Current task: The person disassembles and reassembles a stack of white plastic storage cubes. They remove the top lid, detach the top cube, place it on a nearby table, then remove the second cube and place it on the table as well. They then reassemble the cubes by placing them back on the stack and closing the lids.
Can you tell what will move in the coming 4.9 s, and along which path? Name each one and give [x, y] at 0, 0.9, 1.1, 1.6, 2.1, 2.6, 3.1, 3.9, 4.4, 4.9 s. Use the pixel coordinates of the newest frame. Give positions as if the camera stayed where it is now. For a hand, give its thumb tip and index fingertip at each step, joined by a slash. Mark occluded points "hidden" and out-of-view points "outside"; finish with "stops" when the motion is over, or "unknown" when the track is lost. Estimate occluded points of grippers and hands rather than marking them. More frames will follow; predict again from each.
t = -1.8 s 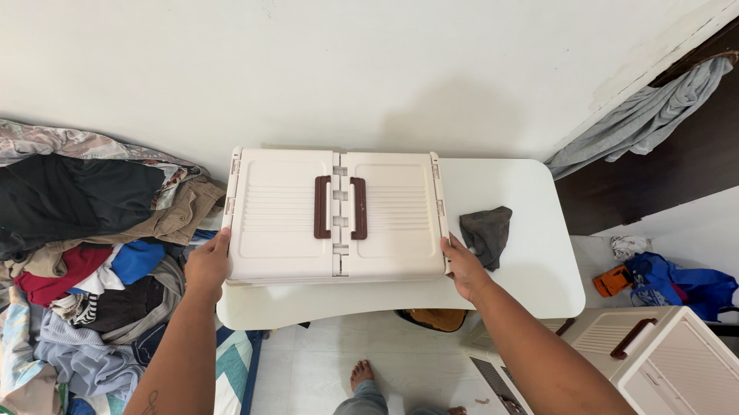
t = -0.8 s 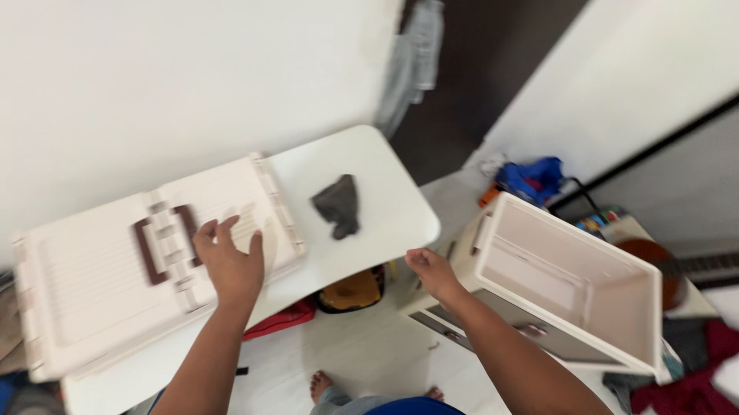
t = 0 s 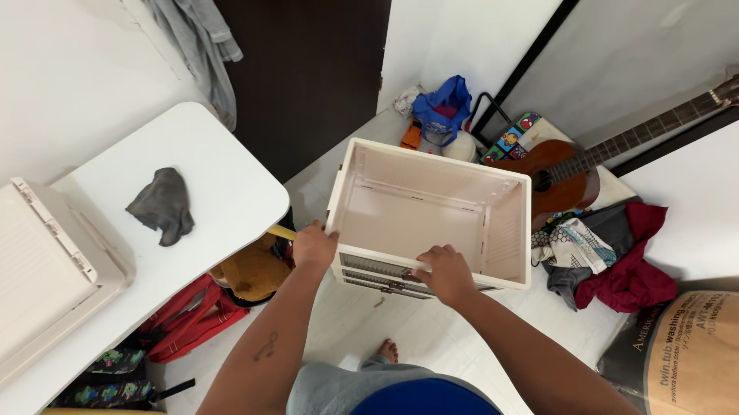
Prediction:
white rectangular plastic rim frame: [431, 213] [439, 213] [443, 213] [457, 215] [471, 217] [478, 222] [468, 219] [453, 201] stops
left hand: [336, 233]/[322, 231] [325, 233]/[322, 234] [328, 235]/[322, 235] [331, 230]/[324, 227] [334, 232]/[319, 226] [333, 235]/[319, 228] [335, 226]/[324, 219] [343, 171]/[336, 165] [341, 175]/[335, 163] [351, 166]/[352, 147]
right hand: [414, 273]/[419, 262] [418, 277]/[423, 263] [419, 276]/[426, 267] [430, 273]/[439, 273] [526, 274]/[536, 277] [532, 274]/[544, 279] [526, 247]/[540, 243] [523, 205]/[528, 204] [522, 209]/[533, 207] [511, 196]/[525, 186]

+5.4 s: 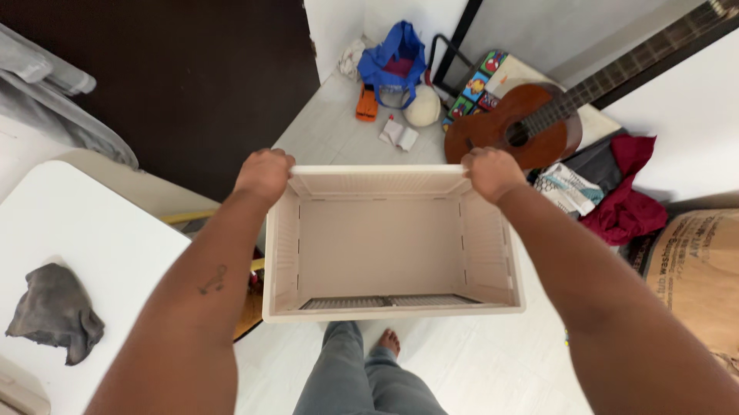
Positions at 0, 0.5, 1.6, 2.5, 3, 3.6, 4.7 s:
white rectangular plastic rim frame: [391, 240] [405, 210] [290, 188] [41, 317] [53, 320] [63, 324] outside
left hand: [281, 173]/[287, 172] [289, 123]/[294, 114] outside outside outside outside [169, 351]/[150, 330]
right hand: [464, 176]/[468, 170] [493, 137]/[498, 131] [430, 215]/[407, 199] outside outside outside [320, 322]/[327, 302]

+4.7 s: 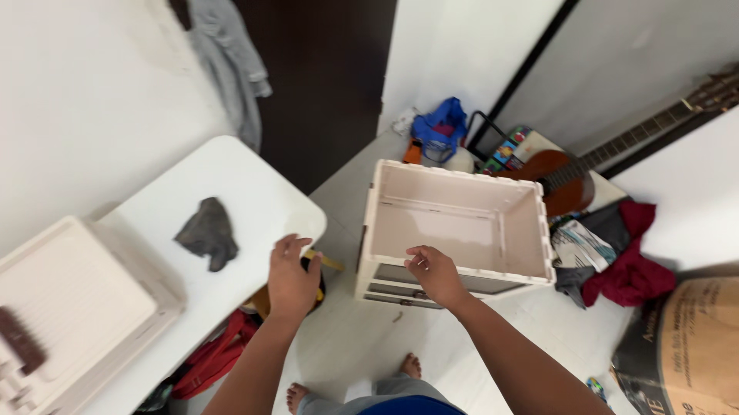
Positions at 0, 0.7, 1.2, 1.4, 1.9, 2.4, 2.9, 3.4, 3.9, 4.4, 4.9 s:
white collapsible storage cube with tinted doors: [453, 231] [461, 219] [463, 216] [463, 216] [460, 225] [461, 234] [467, 243] [464, 245] stops
left hand: [319, 257]/[309, 242] [394, 258]/[380, 235] [386, 256]/[372, 243] [385, 257]/[371, 248] [381, 258]/[366, 258] [386, 264]/[372, 258] [388, 262]/[373, 255] [385, 234]/[372, 209] [400, 238]/[382, 216] [408, 237]/[394, 220] [408, 239]/[394, 222]
right hand: [407, 264]/[409, 254] [494, 275]/[502, 262] [533, 274]/[537, 260] [537, 267]/[541, 255] [532, 275]/[536, 275] [532, 282]/[535, 281] [544, 279]/[548, 276] [558, 260]/[565, 261] [559, 266]/[566, 256] [553, 261]/[567, 255] [552, 260]/[564, 252]

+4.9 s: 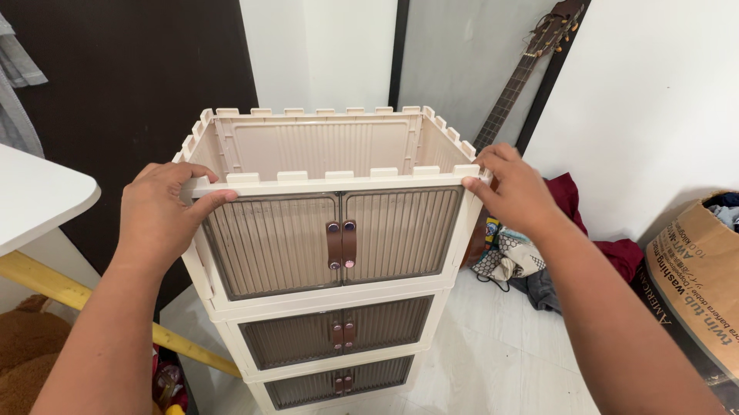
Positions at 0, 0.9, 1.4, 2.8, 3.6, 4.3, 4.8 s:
white collapsible storage cube with tinted doors: [333, 205] [326, 209] [327, 205] [310, 205] [316, 230] [327, 232] [322, 242]
left hand: [236, 201]/[211, 184] [279, 189]/[248, 157] [474, 178]/[452, 179] [436, 162]/[417, 167] [393, 252]/[378, 232] [396, 270]/[384, 247] [208, 201]/[170, 170]
right hand: [465, 182]/[476, 170] [464, 191]/[477, 168] [465, 202]/[496, 172] [482, 210]/[517, 179] [471, 195]/[490, 170] [469, 205]/[496, 179] [347, 183]/[354, 144]

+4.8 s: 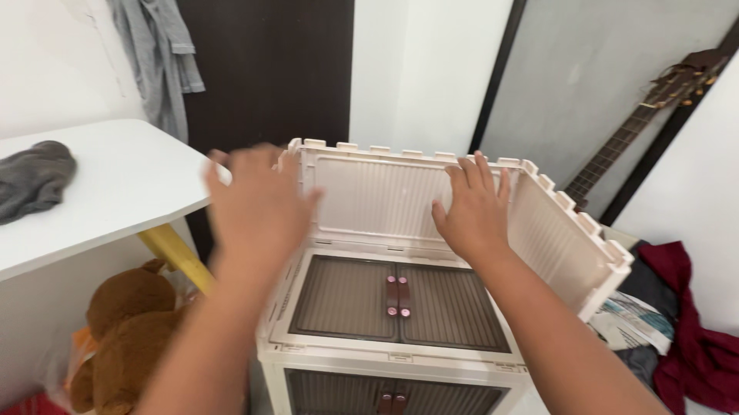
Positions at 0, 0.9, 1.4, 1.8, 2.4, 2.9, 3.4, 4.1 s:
white collapsible storage cube with tinted doors: [404, 259] [408, 243] [409, 247] [412, 251] [407, 257] [407, 262] [404, 275] [402, 283]
left hand: [310, 200]/[284, 166] [260, 202]/[272, 157] [262, 201]/[277, 157] [270, 193]/[278, 157] [254, 203]/[270, 160] [249, 202]/[271, 158] [249, 207]/[270, 160] [274, 208]/[284, 168]
right hand: [437, 205]/[451, 167] [371, 144]/[376, 150] [372, 151]/[378, 157] [387, 168]/[393, 142] [468, 181]/[494, 154] [485, 218]/[495, 221] [469, 330]/[470, 314] [421, 318]/[429, 288]

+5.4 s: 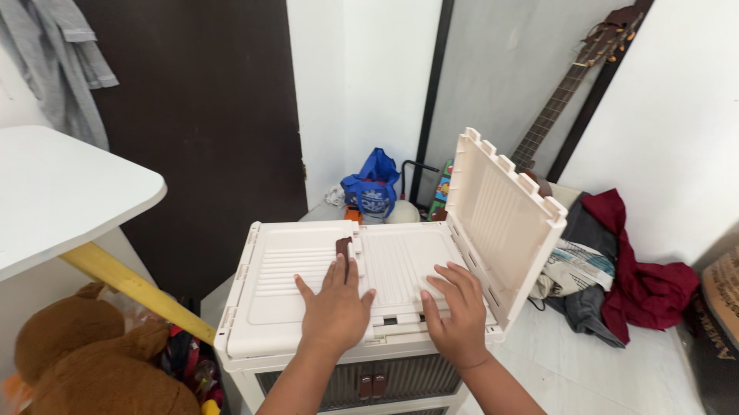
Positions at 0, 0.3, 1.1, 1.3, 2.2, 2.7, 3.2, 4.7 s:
white collapsible storage cube with tinted doors: [369, 282] [362, 281] [366, 278] [368, 279] [365, 279] [369, 274] [369, 275] [349, 261]
left hand: [369, 292]/[350, 263] [351, 267]/[334, 245] [347, 258]/[328, 242] [346, 258]/[327, 242] [306, 279]/[293, 259] [242, 287]/[249, 283] [240, 286]/[253, 281] [322, 236]/[306, 223]
right hand: [424, 294]/[430, 279] [490, 274]/[535, 265] [448, 289]/[458, 259] [431, 307]/[435, 279] [481, 287]/[501, 267] [487, 265]/[477, 265] [488, 265]/[478, 262] [487, 276]/[472, 280]

